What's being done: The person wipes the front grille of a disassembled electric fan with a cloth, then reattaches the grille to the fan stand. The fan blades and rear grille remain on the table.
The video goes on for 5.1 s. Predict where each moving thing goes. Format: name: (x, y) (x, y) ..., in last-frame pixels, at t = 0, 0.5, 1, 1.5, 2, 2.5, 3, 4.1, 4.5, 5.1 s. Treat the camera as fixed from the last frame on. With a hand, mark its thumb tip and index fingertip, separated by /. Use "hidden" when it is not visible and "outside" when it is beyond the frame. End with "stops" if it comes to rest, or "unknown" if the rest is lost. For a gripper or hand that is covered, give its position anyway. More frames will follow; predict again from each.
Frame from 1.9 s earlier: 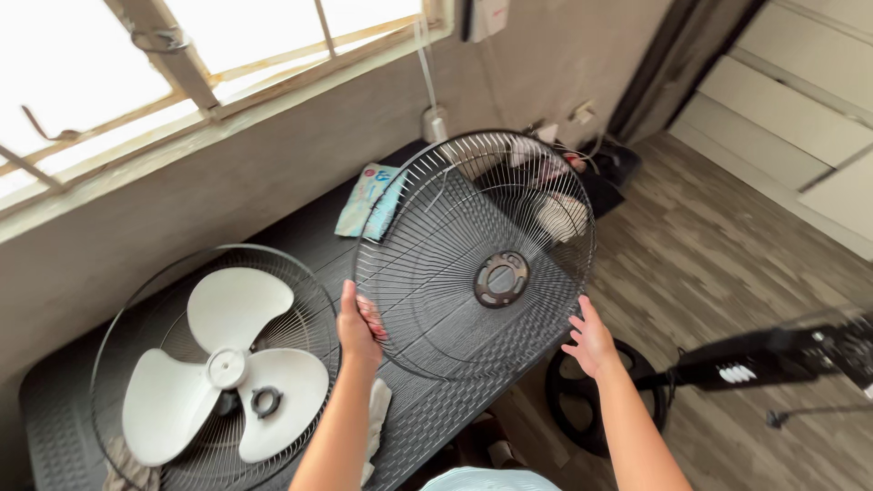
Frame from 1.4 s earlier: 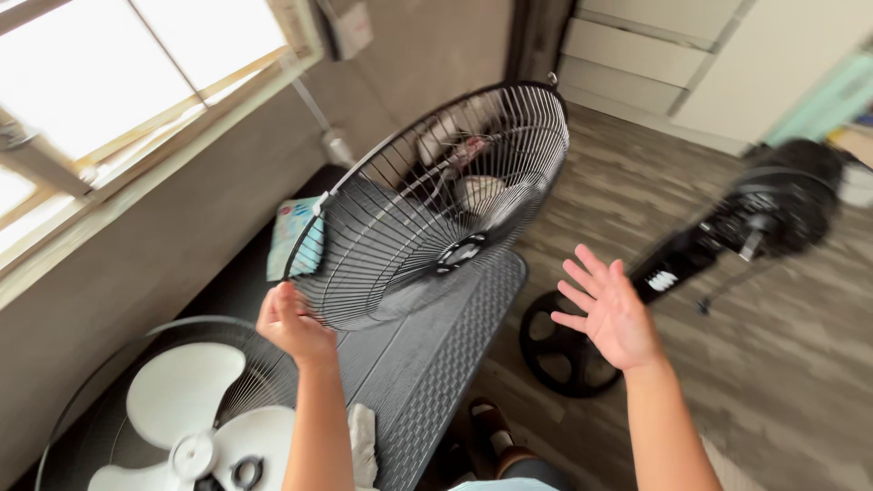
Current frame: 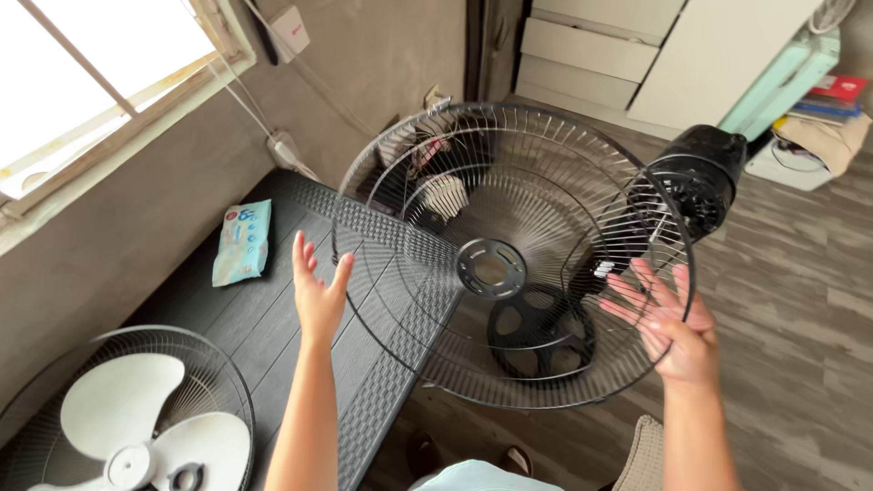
black wire fan grille with open center ring: (507, 259) (555, 312) (578, 289) (573, 260) (620, 243) (669, 236) (679, 231) (686, 212) stops
left hand: (351, 260)/(299, 236) (421, 263)/(413, 228) (429, 241)/(434, 240) (416, 226)/(428, 226) (454, 211)/(468, 214) (499, 213)/(511, 217) (523, 204)/(527, 209) (530, 195)/(532, 199) (530, 194)/(533, 198) (554, 185)/(521, 149)
right hand: (653, 326)/(676, 272) (709, 316)/(688, 263) (725, 273)/(735, 221) (717, 317)/(714, 283) (786, 329)/(782, 304) (863, 329)/(849, 305) outside/(865, 296) outside stops

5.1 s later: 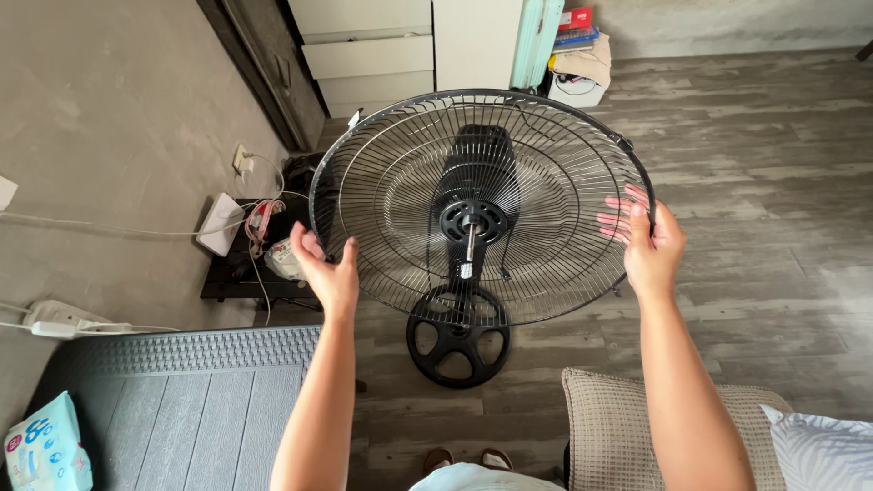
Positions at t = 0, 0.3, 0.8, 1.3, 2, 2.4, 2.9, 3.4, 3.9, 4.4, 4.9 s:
black wire fan grille with open center ring: (479, 211) (481, 213) (485, 211) (479, 204) (479, 204) (481, 198) (474, 197) (476, 193) stops
left hand: (355, 239)/(302, 221) (391, 184)/(383, 147) (437, 136)/(428, 97) (440, 129)/(429, 97) (431, 130)/(415, 102) (431, 128)/(412, 103) (424, 128)/(403, 104) (408, 130)/(410, 117) (413, 131)/(410, 109) (422, 164)/(410, 121) (421, 152)/(422, 126)
right hand: (638, 204)/(628, 190) (639, 206)/(630, 191) (643, 204)/(634, 189) (573, 278)/(591, 264) (503, 246)/(491, 243) (521, 231)/(517, 222) (514, 249)/(497, 248) (514, 245)/(491, 230) (553, 264)/(541, 256) (496, 249)/(472, 258) (487, 249)/(475, 255)

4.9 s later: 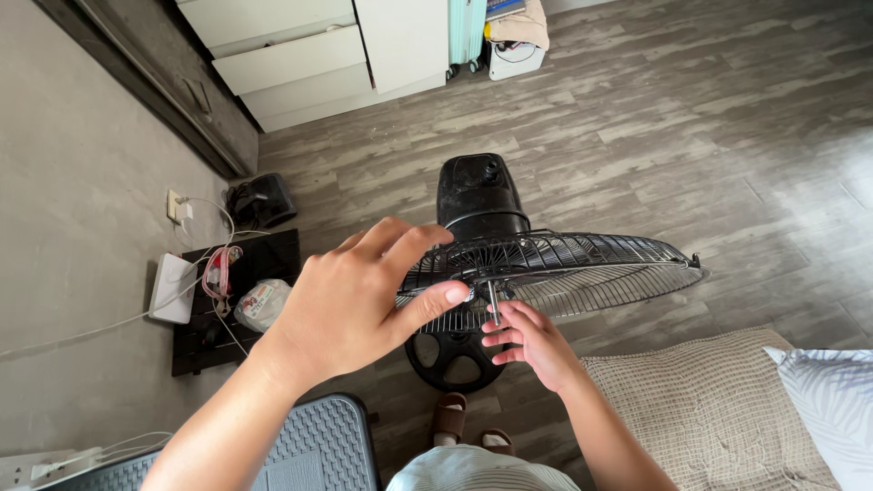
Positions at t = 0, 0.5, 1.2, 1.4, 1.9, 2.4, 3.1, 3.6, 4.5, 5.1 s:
black wire fan grille with open center ring: (507, 276) (507, 278) (508, 283) (509, 284) (510, 300) (510, 300) (507, 250) (507, 233) (505, 220) (509, 227)
black pedestal fan stand with motor: (480, 243) (480, 243) (480, 243) (480, 243) (480, 243) (496, 246) (494, 228) (491, 224) (485, 227) (481, 269)
left hand: (461, 295)/(440, 241) (472, 315)/(452, 242) (480, 336)/(467, 248) (488, 340)/(474, 248) (509, 152)/(494, 141) (505, 163)/(500, 179) (496, 149)/(497, 178) (493, 141)/(499, 173) (473, 142)/(486, 179) (291, 226)/(357, 223)
right hand: (507, 308)/(492, 313) (500, 308)/(482, 311) (529, 314)/(488, 341) (532, 321)/(495, 338) (520, 321)/(507, 349) (554, 333)/(550, 344) (540, 200)/(540, 167) (531, 165)/(534, 139) (513, 136)/(520, 119) (500, 91)/(512, 74)

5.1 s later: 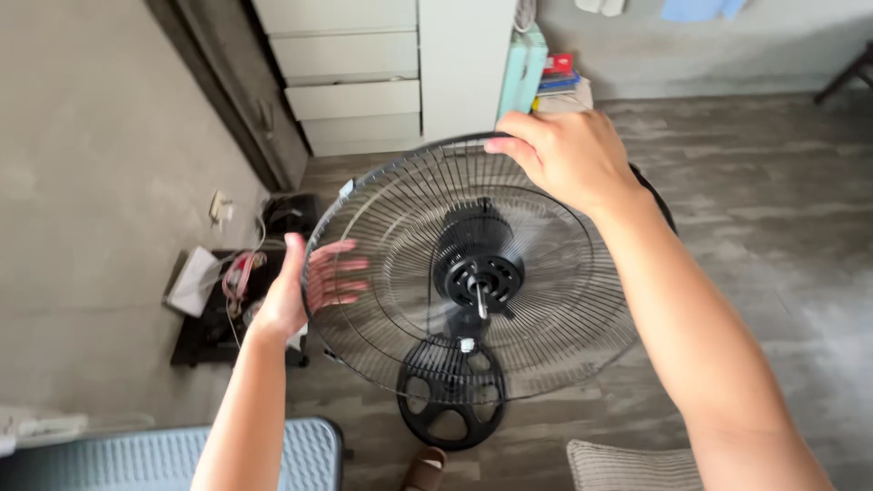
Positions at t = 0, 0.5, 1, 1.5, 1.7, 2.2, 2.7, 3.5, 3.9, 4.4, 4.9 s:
left hand: (287, 232)/(352, 242) (316, 257)/(337, 260) (319, 252)/(338, 258) (318, 247)/(335, 253) (317, 247)/(332, 252) (318, 251)/(327, 253) (319, 248)/(326, 247) (323, 248)/(325, 254) (323, 253)/(322, 255) (321, 276)/(305, 268) (310, 465)/(273, 460)
right hand: (489, 147)/(504, 134) (476, 133)/(489, 126) (482, 134)/(494, 133) (482, 137)/(499, 123) (494, 160)/(515, 107) (630, 299)/(679, 274) (628, 302)/(637, 282) (630, 295)/(635, 276) (625, 299)/(634, 279) (619, 311)/(678, 284) (448, 475)/(457, 439)

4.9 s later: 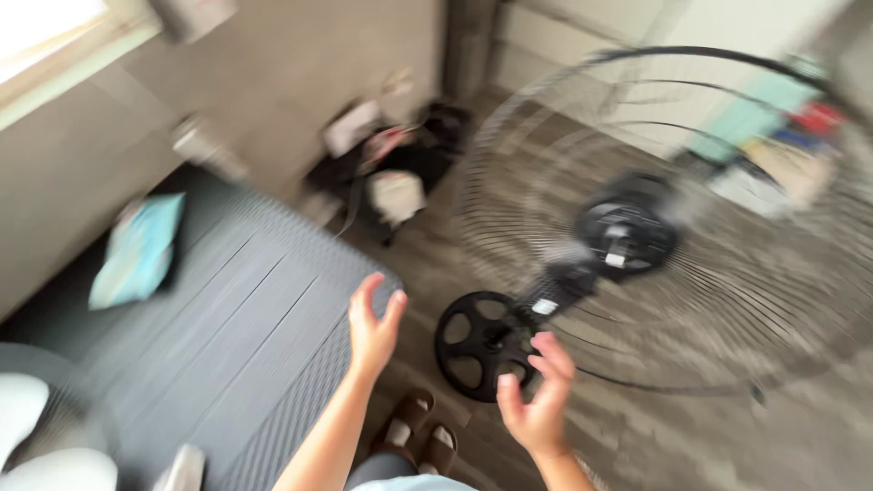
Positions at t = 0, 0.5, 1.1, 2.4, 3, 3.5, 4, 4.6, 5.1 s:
crumpled white cleaning wipe: (181, 471) (181, 471) (240, 455) outside (186, 457) (163, 466) (180, 458) (169, 482) (176, 475)
black plastic ring nut: hidden outside outside outside outside (107, 475) outside outside outside
left hand: (402, 298)/(379, 276) outside/(217, 481) outside outside outside/(100, 481) outside/(126, 475) outside outside outside/(86, 490)
right hand: (507, 376)/(536, 355) (330, 454)/(320, 416) outside/(197, 488) outside (135, 459)/(141, 448) (124, 461)/(124, 447) outside/(91, 463) outside/(41, 482) (101, 489)/(90, 474)

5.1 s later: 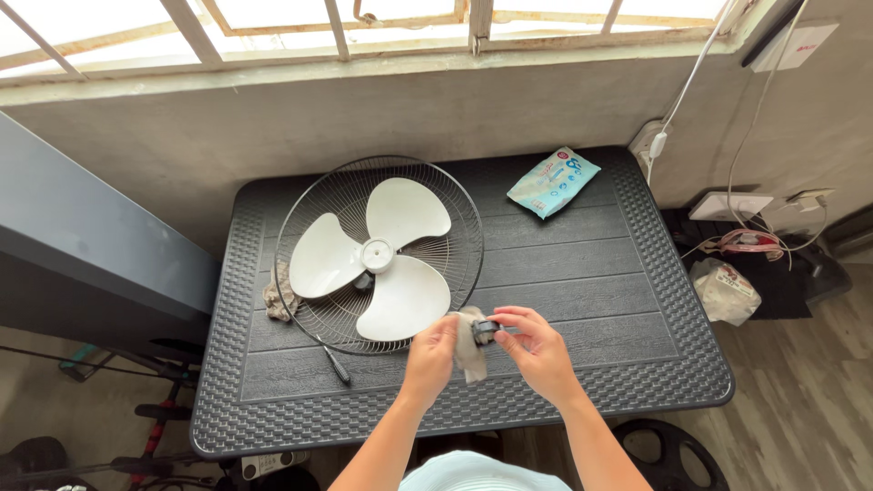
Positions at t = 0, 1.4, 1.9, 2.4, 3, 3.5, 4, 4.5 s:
crumpled white cleaning wipe: (468, 345) (466, 355) (473, 328) (454, 343) (466, 337) (470, 346) (460, 360) (470, 347)
black plastic ring nut: (484, 330) (475, 330) (482, 310) (481, 312) (469, 310) (475, 323) (474, 336) (469, 321)
left hand: (451, 318)/(470, 319) (451, 333)/(464, 329) (468, 336)/(460, 304) (446, 311)/(446, 314) (461, 320)/(465, 300) (449, 341)/(464, 302) (453, 349)/(455, 300) (459, 344)/(444, 311)
right hand: (496, 335)/(491, 318) (481, 335)/(480, 315) (491, 320)/(490, 308) (496, 321)/(490, 314) (477, 338)/(481, 321) (480, 343)/(483, 323) (478, 341)/(477, 324) (481, 332)/(483, 319)

